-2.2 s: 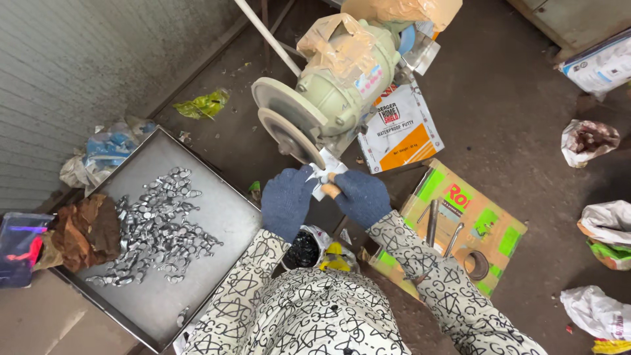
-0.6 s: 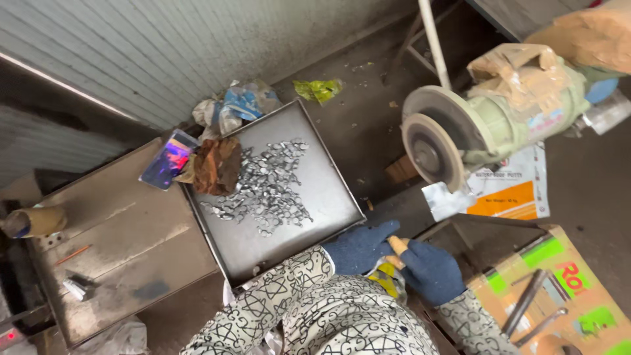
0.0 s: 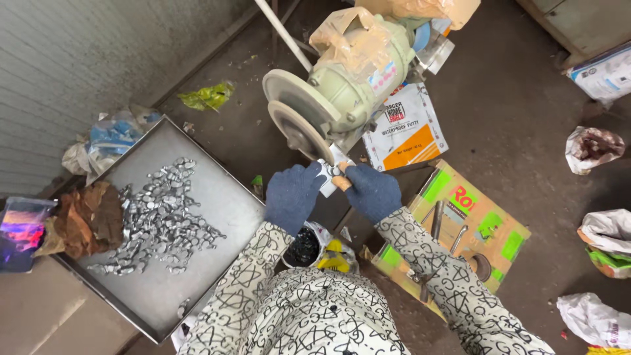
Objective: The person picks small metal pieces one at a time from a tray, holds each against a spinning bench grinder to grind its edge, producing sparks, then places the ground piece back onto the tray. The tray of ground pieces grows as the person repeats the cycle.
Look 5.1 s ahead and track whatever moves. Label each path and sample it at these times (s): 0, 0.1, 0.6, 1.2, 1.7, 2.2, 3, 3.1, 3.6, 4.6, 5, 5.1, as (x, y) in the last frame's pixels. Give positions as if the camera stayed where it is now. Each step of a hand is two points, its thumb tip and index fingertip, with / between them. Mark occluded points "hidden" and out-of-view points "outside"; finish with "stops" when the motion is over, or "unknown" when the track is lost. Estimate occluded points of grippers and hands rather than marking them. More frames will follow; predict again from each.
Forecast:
small shiny metal piece: hidden hidden hidden hidden (283, 215) (333, 170) hidden hidden hidden hidden hidden hidden
small shiny metal piece: hidden hidden hidden hidden hidden hidden hidden hidden hidden (328, 194) (336, 170) (337, 170)
left hand: (319, 180)/(318, 167) (320, 181)/(322, 169) (331, 184)/(327, 175) (194, 155)/(185, 141) (287, 209)/(284, 196) (323, 181)/(325, 169) (320, 203)/(323, 192) (271, 189)/(273, 178) (230, 187)/(233, 175) (320, 191)/(326, 183) (329, 183)/(326, 176) (327, 178)/(323, 174)
right hand: (333, 183)/(342, 169) (335, 179)/(344, 168) (344, 177)/(340, 164) (335, 244)/(321, 246) (292, 236)/(302, 215) (335, 182)/(342, 169) (360, 197)/(351, 202) (343, 225)/(333, 227) (316, 219)/(313, 213) (327, 204)/(329, 189) (338, 178)/(346, 168) (337, 181)/(344, 169)

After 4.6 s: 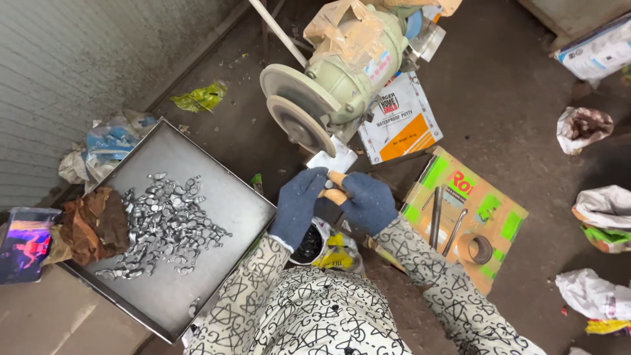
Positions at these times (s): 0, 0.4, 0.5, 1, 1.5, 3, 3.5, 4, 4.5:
small shiny metal piece: (328, 184) (335, 161) (335, 161) hidden hidden hidden hidden hidden hidden
small shiny metal piece: hidden hidden hidden hidden hidden (224, 197) (271, 185) (327, 169) (334, 160)
left hand: (320, 183)/(325, 174) (328, 174)/(325, 168) (326, 170)/(322, 165) (337, 188)/(329, 175) (212, 182)/(214, 176) (331, 173)/(323, 164) (241, 209)/(244, 192) (321, 178)/(320, 162) (323, 169)/(317, 163)
right hand: (328, 194)/(329, 180) (337, 169)/(344, 158) (336, 171)/(342, 160) (350, 165)/(357, 149) (308, 231)/(300, 231) (340, 169)/(337, 157) (305, 233)/(301, 230) (329, 186)/(335, 172) (334, 172)/(338, 159)

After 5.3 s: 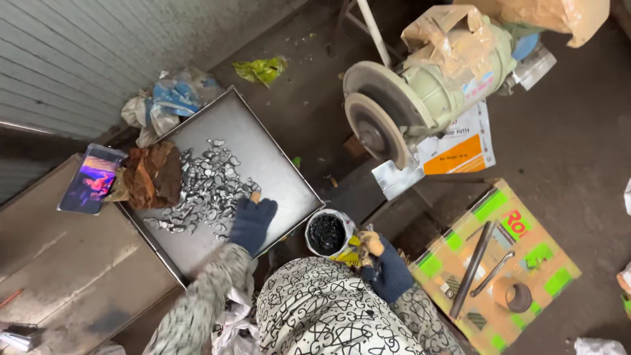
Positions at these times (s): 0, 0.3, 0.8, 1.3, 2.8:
small shiny metal piece: hidden (349, 203) (399, 171) (396, 171) hidden
left hand: (276, 214)/(283, 201) (346, 202)/(346, 191) (388, 175)/(385, 169) (390, 185)/(384, 176) (377, 194)/(388, 186)
right hand: (371, 241)/(362, 238) (354, 227)/(361, 212) (400, 182)/(409, 173) (400, 180)/(404, 164) (396, 198)/(389, 189)

